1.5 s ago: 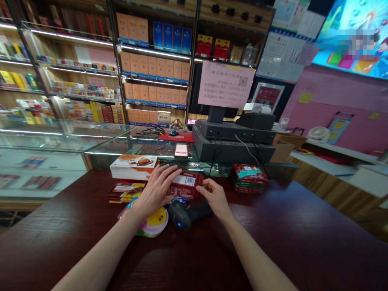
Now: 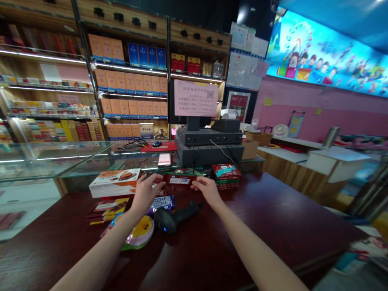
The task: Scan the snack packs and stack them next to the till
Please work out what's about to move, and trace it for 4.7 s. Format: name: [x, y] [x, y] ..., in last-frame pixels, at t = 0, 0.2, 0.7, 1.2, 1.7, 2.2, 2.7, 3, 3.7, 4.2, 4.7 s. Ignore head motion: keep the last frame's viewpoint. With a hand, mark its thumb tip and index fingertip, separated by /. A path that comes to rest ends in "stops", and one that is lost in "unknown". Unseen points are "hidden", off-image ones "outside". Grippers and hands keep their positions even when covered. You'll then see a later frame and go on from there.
red and green snack pack: [179, 180] [188, 179] [209, 178] [226, 170] stops
left hand: [164, 182]/[163, 182] [169, 181]/[171, 182] [191, 177]/[195, 177] [212, 171]/[214, 171] [216, 167]/[218, 168] [215, 168]/[217, 168] [220, 174]/[218, 169] stops
right hand: [192, 181]/[194, 184] [199, 182]/[199, 182] [226, 176]/[220, 176] [239, 171]/[235, 167] [239, 168]/[236, 164] [238, 169]/[234, 165] [238, 169]/[234, 165] [238, 169]/[235, 165] [237, 170]/[235, 165] [237, 178]/[237, 166] [237, 175]/[237, 165]

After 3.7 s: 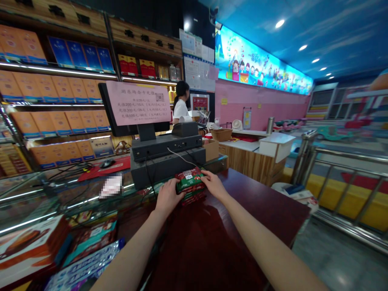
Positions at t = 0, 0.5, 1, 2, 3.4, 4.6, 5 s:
red and teal snack pack: [93, 239] [93, 239] [93, 239] [93, 239] [93, 239] [117, 229] [119, 229]
left hand: [183, 192]/[180, 183] [184, 192]/[180, 183] [185, 191]/[180, 183] [161, 204]/[162, 194] [81, 251]/[93, 241] [96, 244]/[107, 234] [103, 241]/[108, 244]
right hand: [201, 178]/[198, 172] [202, 187]/[200, 173] [201, 184]/[200, 172] [206, 184]/[203, 173] [122, 233]/[116, 226] [134, 228]/[129, 227] [135, 229]/[129, 227]

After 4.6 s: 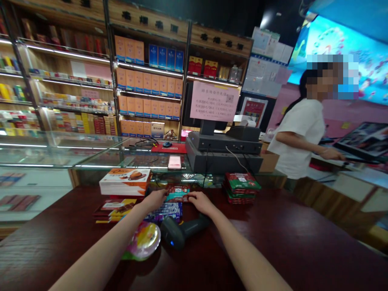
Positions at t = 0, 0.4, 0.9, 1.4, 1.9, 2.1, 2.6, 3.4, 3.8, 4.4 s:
red and teal snack pack: [177, 194] [179, 194] [181, 186] [179, 185] [181, 187] [182, 188] [181, 193] [179, 196] [178, 192] [178, 197]
left hand: [164, 197]/[169, 194] [168, 197]/[170, 201] [167, 189]/[172, 187] [161, 196]/[168, 184] [161, 198]/[169, 188] [162, 198]/[169, 189] [160, 198]/[167, 194] [160, 195]/[162, 195] [161, 194]/[159, 193] [163, 193]/[165, 185]
right hand: [189, 199]/[184, 197] [189, 200]/[184, 197] [194, 196]/[188, 186] [198, 200]/[191, 186] [202, 199]/[194, 189] [202, 199]/[195, 191] [201, 200]/[194, 197] [197, 198]/[195, 197] [194, 196]/[196, 197] [194, 195]/[191, 194]

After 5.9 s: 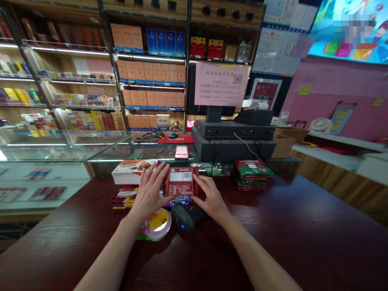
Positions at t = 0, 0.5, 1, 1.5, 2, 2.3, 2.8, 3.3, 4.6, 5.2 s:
black handheld barcode scanner: [187, 217] [187, 217] [187, 217] [187, 217] [188, 216] [188, 216] [198, 194] [198, 192] [188, 216] [188, 215]
red and teal snack pack: [181, 182] [178, 183] [173, 181] [171, 180] [169, 180] [168, 179] [167, 178] [166, 177] [167, 177] [171, 178]
left hand: [173, 192]/[169, 166] [169, 194]/[171, 169] [165, 191]/[167, 167] [163, 191]/[165, 168] [162, 192]/[164, 169] [162, 191]/[162, 168] [160, 190]/[160, 168] [159, 188]/[160, 167] [162, 188]/[160, 167] [165, 189]/[164, 167]
right hand: [193, 195]/[193, 173] [192, 196]/[191, 175] [199, 191]/[194, 177] [202, 198]/[196, 189] [201, 222]/[190, 197] [201, 221]/[189, 201] [204, 204]/[200, 186] [204, 202]/[200, 189] [197, 223]/[188, 204] [199, 206]/[193, 196]

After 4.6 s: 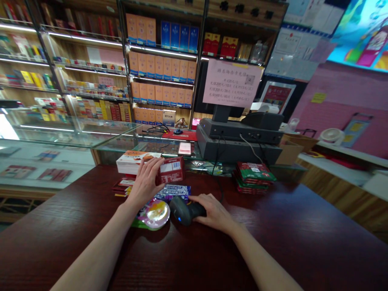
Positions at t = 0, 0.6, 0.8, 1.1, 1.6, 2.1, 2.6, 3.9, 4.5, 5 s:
red and teal snack pack: [170, 171] [173, 172] [179, 175] [186, 180] [192, 180] [192, 178] [195, 178] [216, 176] [240, 178] [258, 172]
left hand: [163, 181]/[164, 160] [167, 182]/[168, 160] [170, 184]/[173, 163] [175, 188]/[181, 168] [178, 187]/[184, 168] [181, 185]/[178, 163] [183, 187]/[184, 169] [197, 176]/[196, 176] [219, 174]/[222, 176] [237, 169]/[240, 170]
right hand: [194, 219]/[188, 200] [198, 202]/[193, 192] [202, 189]/[199, 180] [202, 185]/[201, 175] [202, 186]/[204, 181] [203, 185]/[205, 182] [205, 184]/[207, 181] [230, 181]/[229, 183] [265, 183]/[256, 180] [276, 185]/[271, 174]

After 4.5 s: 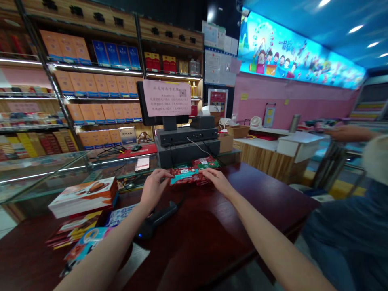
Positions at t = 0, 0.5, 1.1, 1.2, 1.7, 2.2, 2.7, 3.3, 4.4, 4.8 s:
red and teal snack pack: [185, 175] [200, 166] [205, 160] stops
left hand: [168, 178]/[172, 179] [186, 168]/[189, 169] [194, 164]/[196, 164] [194, 164]/[196, 164] [195, 164]/[197, 164] [190, 167]/[196, 164] [179, 173]/[185, 169] [156, 181]/[162, 176] [92, 194]/[101, 189] [62, 199]/[65, 192]
right hand: [202, 173]/[199, 173] [212, 171]/[210, 164] [215, 164]/[213, 157] [215, 163]/[212, 157] [215, 163]/[212, 157] [218, 164]/[214, 156] [216, 161]/[214, 155] [198, 168]/[194, 161] [148, 190]/[143, 183] [125, 199]/[119, 188]

